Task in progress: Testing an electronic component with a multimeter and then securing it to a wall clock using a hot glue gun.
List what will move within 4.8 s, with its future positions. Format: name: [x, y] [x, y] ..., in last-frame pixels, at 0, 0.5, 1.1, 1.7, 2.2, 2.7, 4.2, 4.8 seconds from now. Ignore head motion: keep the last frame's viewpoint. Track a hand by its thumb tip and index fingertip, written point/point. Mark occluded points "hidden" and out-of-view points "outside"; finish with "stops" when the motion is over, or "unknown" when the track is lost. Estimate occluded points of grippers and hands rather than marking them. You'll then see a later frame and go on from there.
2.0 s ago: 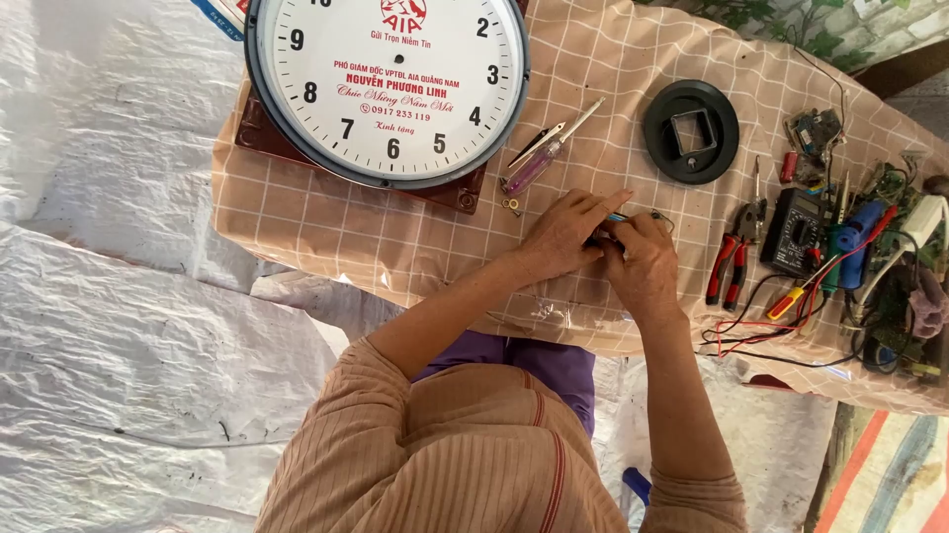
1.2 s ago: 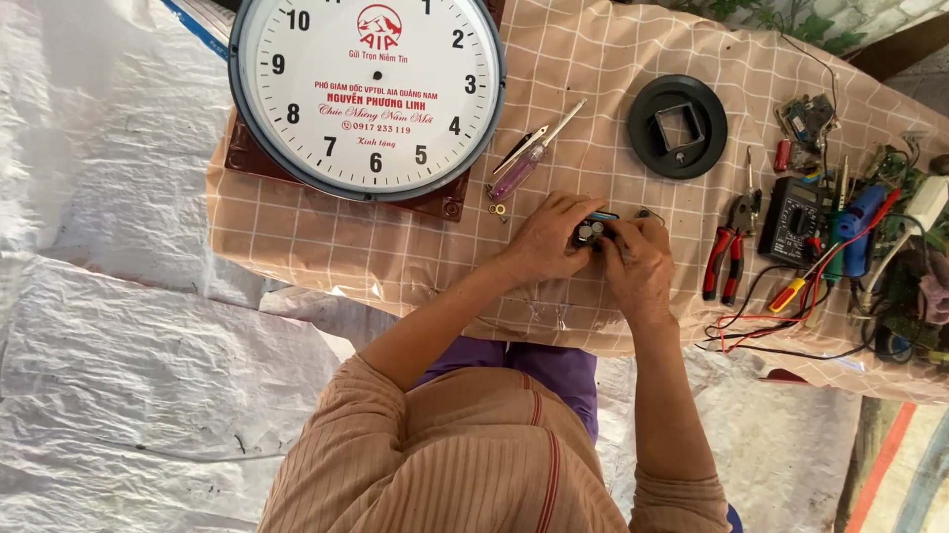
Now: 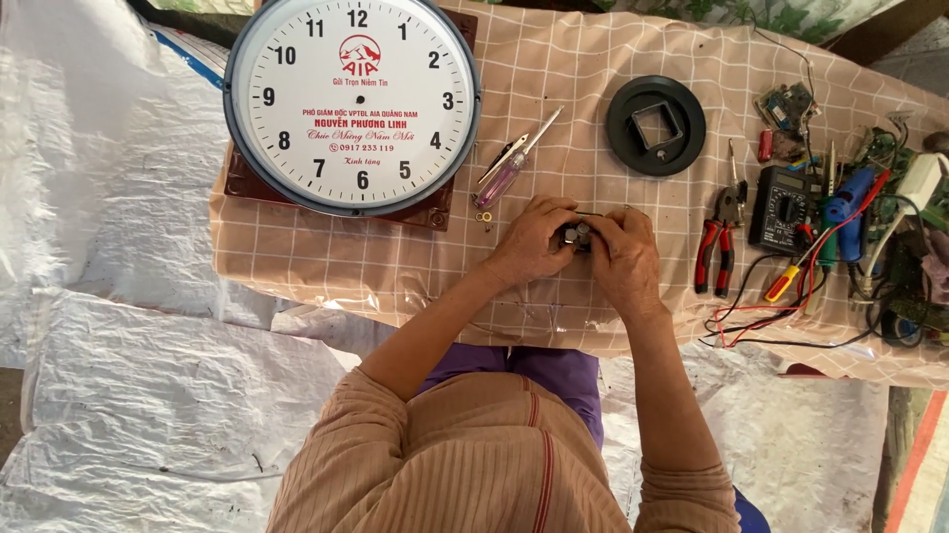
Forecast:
red multimeter probe: [875, 190] [875, 190] [875, 190] [875, 190] [875, 190] [875, 190] [884, 187] [781, 222]
left hand: [571, 250]/[582, 221] [572, 248]/[583, 214] [575, 251]/[589, 197] [579, 255]/[591, 192] [576, 250]/[587, 183] [575, 247]/[582, 177] [583, 255]/[586, 181] [642, 256]/[647, 212]
right hand: [593, 234]/[586, 222] [598, 234]/[594, 220] [589, 236]/[595, 225] [592, 233]/[585, 225] [589, 227]/[584, 216] [592, 225]/[589, 211] [852, 202]/[860, 213] [768, 261]/[763, 258]

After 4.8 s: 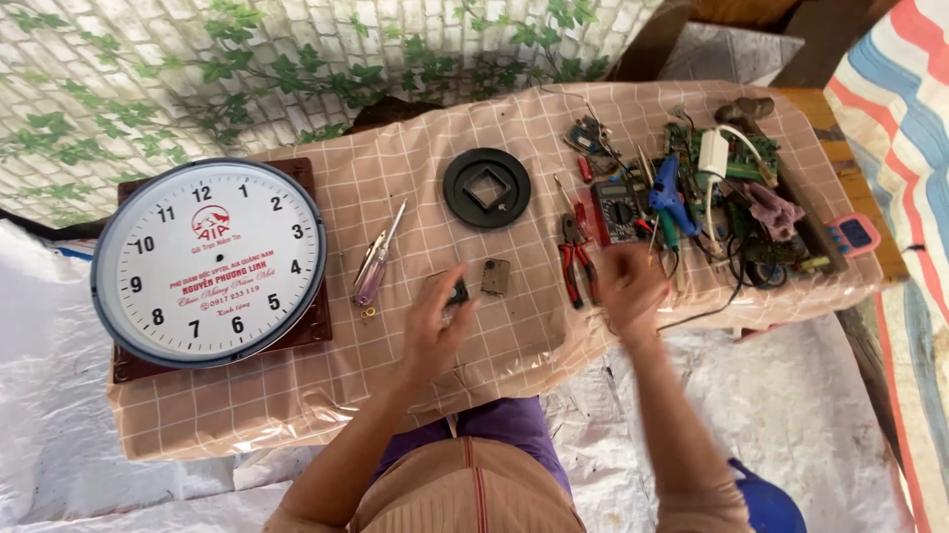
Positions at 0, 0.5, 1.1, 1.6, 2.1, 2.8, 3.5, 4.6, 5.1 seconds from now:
red multimeter probe: [601, 230] [470, 316] [433, 327] [409, 325] [413, 317] [416, 309] [426, 313] stops
black multimeter probe: hidden hidden [699, 211] [580, 273] [476, 299] [474, 294] [461, 321] stops
yellow and red screwdriver: [626, 280] [626, 280] [626, 280] [626, 280] [626, 280] [626, 280] [626, 280] [626, 280] [598, 341]
left hand: [479, 304]/[466, 267] [471, 305]/[487, 299] [433, 319]/[447, 304] [417, 331]/[414, 309] [425, 322]/[423, 304] [423, 314]/[423, 298] [446, 304]/[451, 306] stops
right hand: [612, 262]/[608, 261] [561, 297]/[568, 283] [690, 212]/[696, 207] [576, 275]/[571, 263] [485, 305]/[476, 297] [482, 299]/[475, 291] [616, 218]/[628, 201] [617, 212]/[614, 203] [603, 340]/[619, 332]

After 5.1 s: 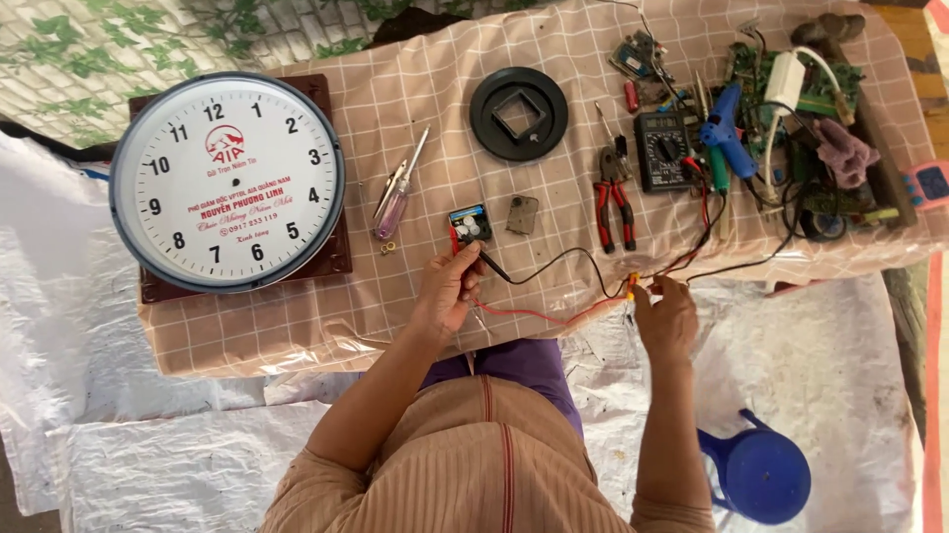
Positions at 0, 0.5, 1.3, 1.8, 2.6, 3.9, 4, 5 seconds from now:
small black clock movement with blue battery: [470, 225] [470, 225] [470, 225] [470, 225] [470, 225] [471, 206] [472, 197] [467, 169]
red multimeter probe: [455, 249] [450, 253] [458, 258] [462, 254] [440, 246] [443, 207] [445, 199] [448, 171]
black multimeter probe: [494, 265] [490, 270] [492, 272] [497, 274] [493, 240] [496, 205] [497, 198] [499, 171]
yellow and red screwdriver: [632, 289] [667, 298] [645, 198] stops
left hand: [479, 244]/[484, 247] [474, 249]/[478, 254] [486, 253]/[483, 261] [483, 250]/[482, 255] [444, 249]/[442, 234] [454, 215]/[448, 196] [453, 206]/[447, 187] [453, 178]/[451, 163]
right hand: [635, 289]/[654, 281] [656, 298]/[662, 296] [649, 207]/[657, 204] [480, 277]/[473, 258] [502, 248]/[494, 241] [492, 206]/[489, 191] [492, 200]/[490, 186] [501, 174]/[494, 163]

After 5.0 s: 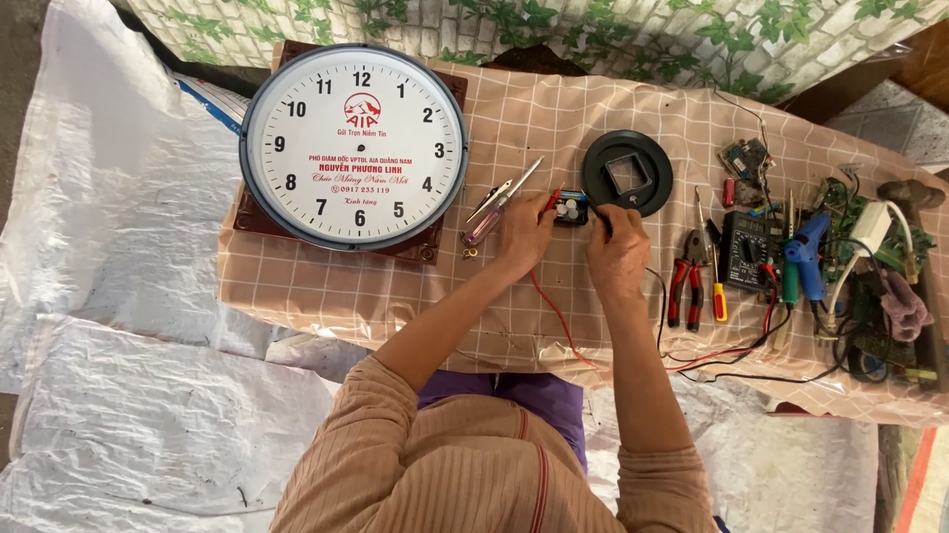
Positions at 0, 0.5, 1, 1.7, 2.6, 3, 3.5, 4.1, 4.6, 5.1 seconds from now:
red multimeter probe: [550, 203] [553, 210] [549, 215] [551, 215] [543, 218] [539, 218] [539, 215] [541, 217] [541, 223] [545, 228]
black multimeter probe: [602, 219] [606, 221] [604, 219] [595, 216] [589, 214] [569, 221] [560, 214] [564, 220] [570, 221] [574, 219]
left hand: [554, 210]/[555, 197] [552, 219]/[549, 207] [553, 222]/[553, 208] [552, 220]/[553, 211] [547, 220]/[548, 213] [543, 221]/[544, 212] [541, 218]/[544, 212] [542, 223]/[546, 214] [545, 226]/[546, 222] [546, 234]/[546, 226]
right hand: [602, 222]/[601, 210] [611, 233]/[611, 223] [610, 229]/[608, 220] [605, 227]/[600, 219] [596, 228]/[586, 213] [566, 220]/[566, 211] [560, 211]/[560, 216] [567, 215]/[564, 215] stops

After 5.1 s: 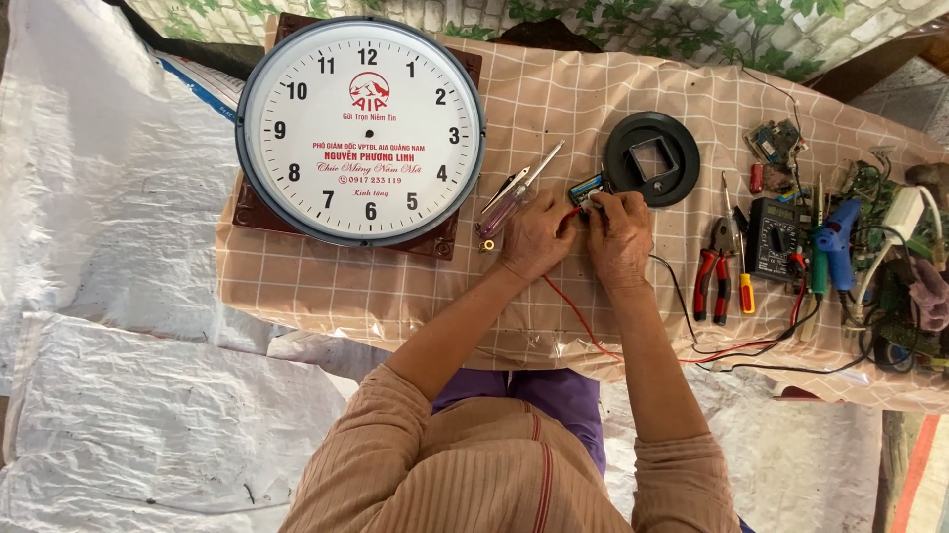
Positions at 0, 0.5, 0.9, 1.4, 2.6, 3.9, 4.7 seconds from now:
black multimeter probe: [598, 207] [628, 220] [623, 221] [623, 222] [613, 219] [617, 225] [620, 224]
right hand: [592, 207]/[593, 196] [633, 230]/[632, 219] [625, 230]/[625, 222] [627, 231]/[627, 225] [614, 223]/[613, 218] [623, 231]/[621, 225] [624, 233]/[623, 226]

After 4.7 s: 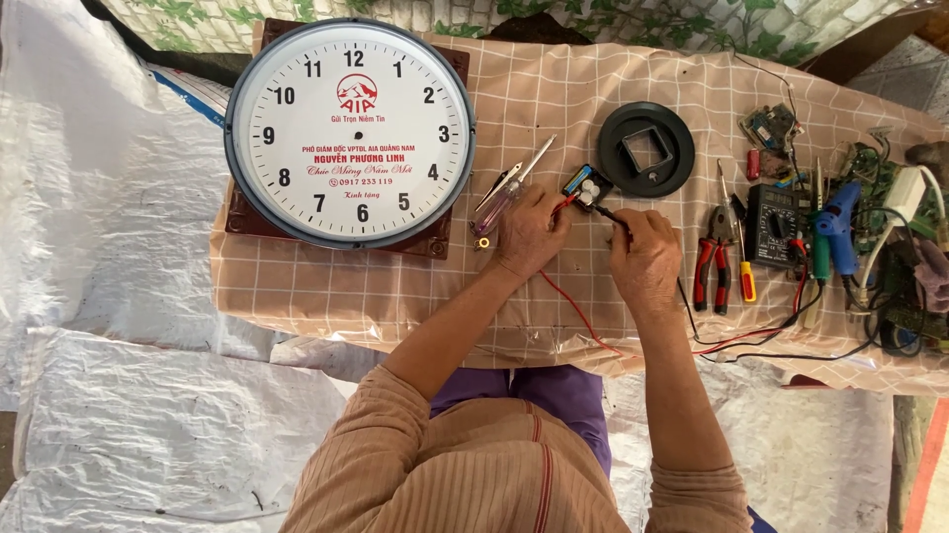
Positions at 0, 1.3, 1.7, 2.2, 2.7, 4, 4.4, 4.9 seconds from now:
black multimeter probe: [612, 218] [602, 206] [601, 207] [601, 208] [612, 212] [605, 218] [602, 220] [627, 204]
right hand: [617, 226]/[616, 219] [608, 212]/[603, 205] [607, 213]/[601, 204] [608, 213]/[601, 206] [616, 218]/[613, 210] [612, 226]/[609, 220] [608, 228]/[603, 221] [634, 212]/[630, 202]

